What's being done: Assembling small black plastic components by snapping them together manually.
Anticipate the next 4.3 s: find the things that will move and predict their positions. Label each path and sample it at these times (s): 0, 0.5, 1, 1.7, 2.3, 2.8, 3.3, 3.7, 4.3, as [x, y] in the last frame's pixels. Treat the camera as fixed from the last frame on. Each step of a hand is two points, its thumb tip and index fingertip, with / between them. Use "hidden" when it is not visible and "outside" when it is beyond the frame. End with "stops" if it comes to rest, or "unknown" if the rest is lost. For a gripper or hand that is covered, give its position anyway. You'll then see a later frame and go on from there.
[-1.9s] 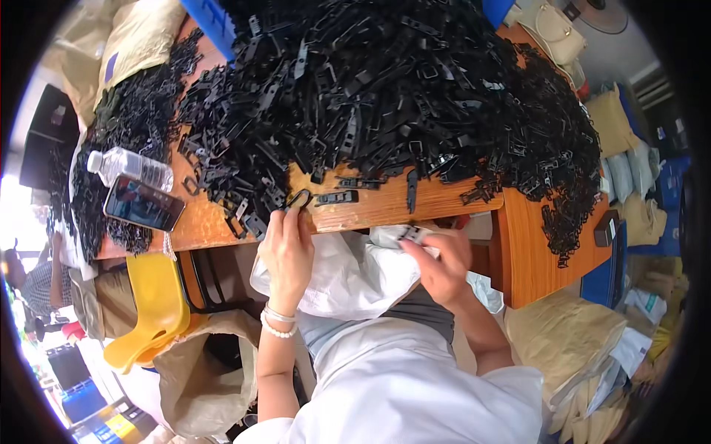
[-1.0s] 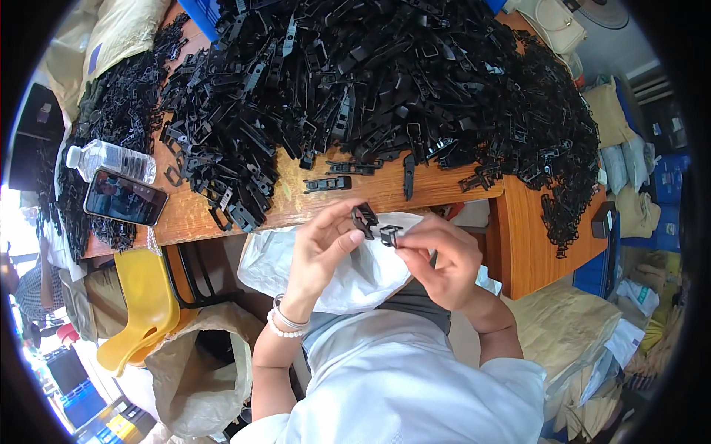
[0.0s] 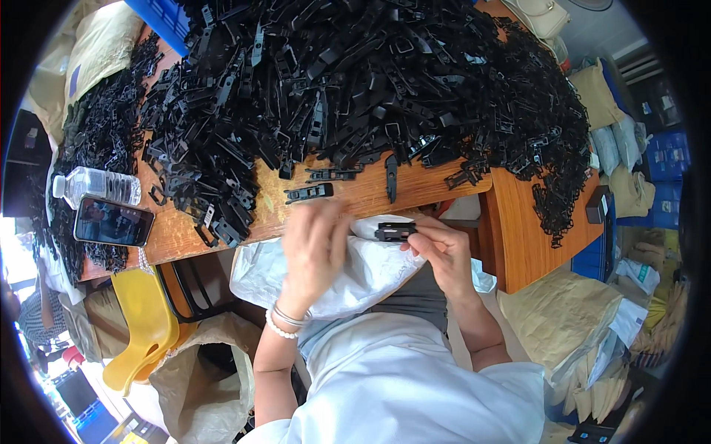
black plastic buckle frame: [394, 232] [438, 222] [430, 233] [399, 224] [391, 236] [451, 208] [444, 208] [438, 214] [390, 239]
black plastic lever piece: [391, 178] [388, 172] [400, 210] [396, 214] [391, 233] [450, 206] [443, 207] [437, 213] [388, 239]
long black plastic latch plate: hidden hidden hidden hidden hidden hidden [416, 172] [389, 200] [383, 221]
left hand: [345, 223]/[338, 203] [374, 194]/[392, 174] [391, 225]/[391, 214] [362, 206]/[393, 232] [403, 249]/[401, 240] [433, 173]/[434, 164] [400, 192]/[397, 191] [389, 205]/[387, 181] [378, 251]/[378, 211]
right hand: [410, 238]/[403, 237] [451, 227]/[446, 224] [448, 236]/[442, 227] [416, 226]/[420, 223] [406, 250]/[403, 221] [461, 211]/[459, 199] [459, 207]/[455, 197] [454, 217]/[449, 202] [404, 243]/[406, 209]

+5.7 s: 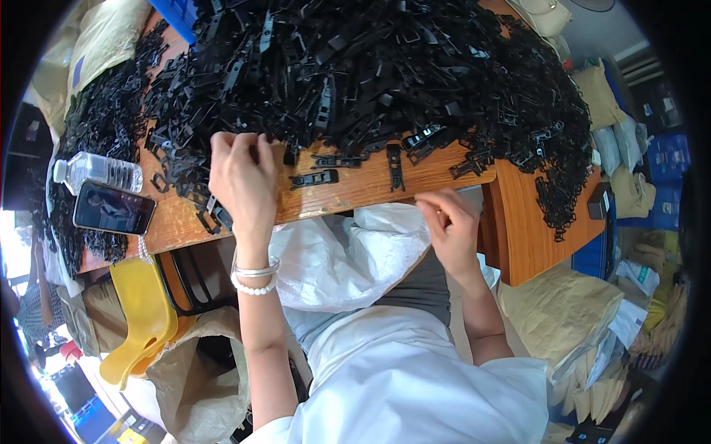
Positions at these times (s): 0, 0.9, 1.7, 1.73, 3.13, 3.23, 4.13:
black plastic buckle frame: hidden [378, 239] [424, 206] [419, 205] [408, 215] [410, 209] [387, 209]
black plastic lever piece: [314, 178] [314, 178] [328, 186] [329, 190] [406, 212] [408, 207] [386, 209]
left hand: [261, 135]/[255, 140] [366, 227]/[386, 215] [327, 199]/[319, 179] [332, 200]/[322, 180] [399, 209]/[396, 205] [390, 177]/[387, 166] [368, 176]/[376, 151]
right hand: [422, 204]/[421, 197] [405, 238]/[392, 237] [442, 210]/[434, 210] [436, 212]/[429, 211] [415, 223]/[412, 208] [422, 219]/[419, 205] [399, 214]/[402, 198]

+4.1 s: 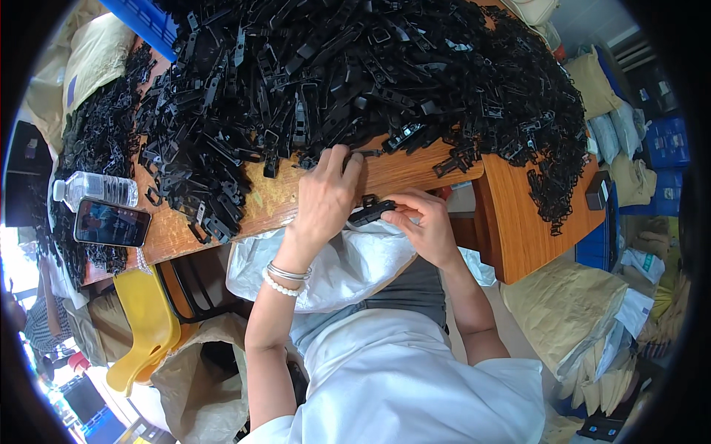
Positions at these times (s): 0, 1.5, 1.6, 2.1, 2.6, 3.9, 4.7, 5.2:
black plastic buckle frame: [372, 212] [360, 212] [360, 211] [368, 232] [358, 249] hidden hidden hidden
black plastic lever piece: [370, 212] [356, 211] [356, 211] [362, 233] [351, 251] hidden hidden hidden
long black plastic latch plate: hidden [324, 150] [287, 146] [324, 202] [351, 228] hidden hidden hidden
small black plastic clip: hidden [336, 181] [336, 181] [336, 181] [336, 181] [338, 176] [355, 190] [342, 227]
black plastic buckle frame: hidden hidden hidden hidden hidden hidden [290, 186] [342, 228]
left hand: [351, 180]/[357, 155] [312, 153]/[307, 147] [282, 150]/[278, 143] [312, 195]/[330, 189] [349, 263]/[345, 222] [214, 147]/[217, 131] [293, 198]/[273, 177] [345, 243]/[334, 209]
right hand: [384, 216]/[386, 200] [376, 221]/[377, 203] [376, 221]/[377, 202] [383, 236]/[382, 214] [368, 251]/[367, 215] [357, 186]/[353, 179] [374, 203]/[373, 195] [364, 238]/[360, 226]

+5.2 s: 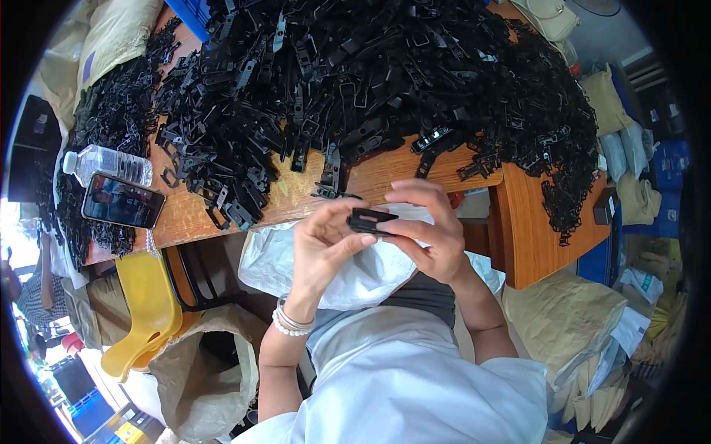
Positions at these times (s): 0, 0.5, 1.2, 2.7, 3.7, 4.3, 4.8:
black plastic buckle frame: [370, 222] [402, 203] [377, 219] [422, 234] [406, 208] [405, 202] [396, 229]
black plastic lever piece: [337, 195] [346, 206] [339, 231] [424, 234] [407, 208] [405, 201] [396, 229]
long black plastic latch plate: hidden hidden hidden hidden hidden [349, 161] [389, 213]
left hand: [371, 238]/[362, 203] [334, 214]/[338, 205] [336, 246]/[331, 238] [403, 153]/[407, 141] [400, 138]/[397, 129] [337, 178]/[334, 159] [365, 247]/[381, 207]
right hand: [391, 234]/[389, 220] [415, 214]/[412, 209] [394, 218]/[387, 219] [438, 234]/[437, 222] [424, 209]/[420, 199] [424, 206]/[419, 194] [406, 237]/[410, 217]

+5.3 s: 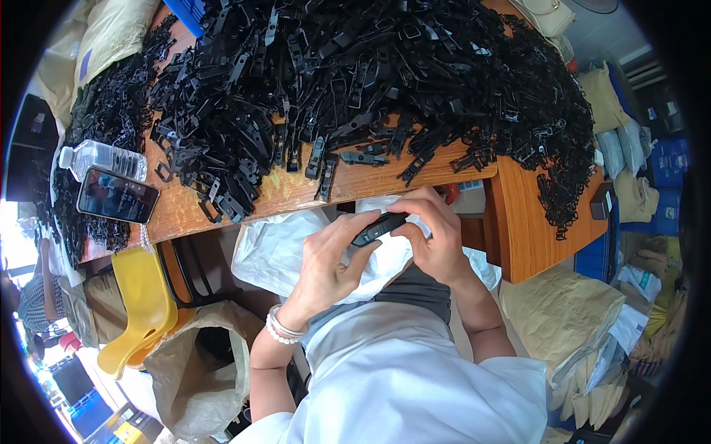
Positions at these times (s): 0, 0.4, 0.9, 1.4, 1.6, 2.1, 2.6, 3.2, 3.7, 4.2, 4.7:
black plastic buckle frame: [380, 230] [377, 235] [337, 233] hidden hidden hidden hidden hidden hidden hidden hidden
black plastic buckle frame: hidden hidden hidden hidden [293, 152] [381, 208] [389, 217] [389, 200] [381, 202] [376, 211] [375, 218]
small black plastic clip: hidden hidden hidden hidden [479, 176] [451, 175] [395, 215] hidden hidden hidden hidden
black plastic lever piece: [327, 178] [327, 178] [327, 178] [327, 178] [327, 178] [327, 178] [327, 178] [329, 174] [347, 201] [372, 203] [374, 215]
left hand: [374, 247]/[374, 211] [368, 256]/[365, 223] [244, 147]/[259, 130] [233, 134]/[237, 127] [277, 161]/[276, 141] [376, 227]/[375, 197] [387, 236]/[382, 201] [333, 191]/[323, 183] [342, 213]/[341, 207] [363, 225]/[364, 214] [394, 222]/[388, 224]
right hand: [391, 233]/[389, 202] [384, 249]/[384, 215] [388, 237]/[382, 226] [460, 185]/[459, 178] [477, 176]/[478, 164] [442, 187]/[449, 168] [407, 231]/[400, 220] [401, 212]/[401, 200] [399, 201]/[394, 198] [393, 209]/[394, 209] [394, 223]/[392, 203]

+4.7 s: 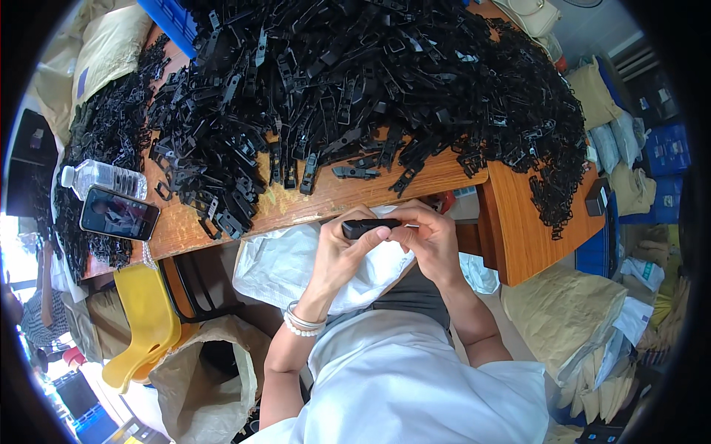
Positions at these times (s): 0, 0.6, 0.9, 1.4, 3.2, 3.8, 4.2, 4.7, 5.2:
black plastic buckle frame: [370, 229] [429, 208] [432, 202] [436, 192] [386, 246] [375, 255] [373, 249] [344, 247] hidden
black plastic lever piece: [368, 226] [403, 209] [417, 201] [438, 191] [384, 246] [373, 255] [370, 253] hidden hidden
left hand: [388, 232]/[382, 234] [426, 171]/[434, 163] [438, 153]/[437, 146] [436, 148]/[429, 145] [371, 249]/[368, 224] [371, 264]/[365, 232] [368, 268]/[363, 241] [216, 141]/[219, 134] [347, 217]/[351, 207]
right hand: [389, 233]/[386, 214] [427, 211]/[429, 198] [434, 203]/[436, 191] [443, 191]/[441, 181] [391, 248]/[391, 231] [386, 253]/[388, 213] [382, 256]/[381, 232] [391, 246]/[384, 234] [472, 179]/[477, 173]

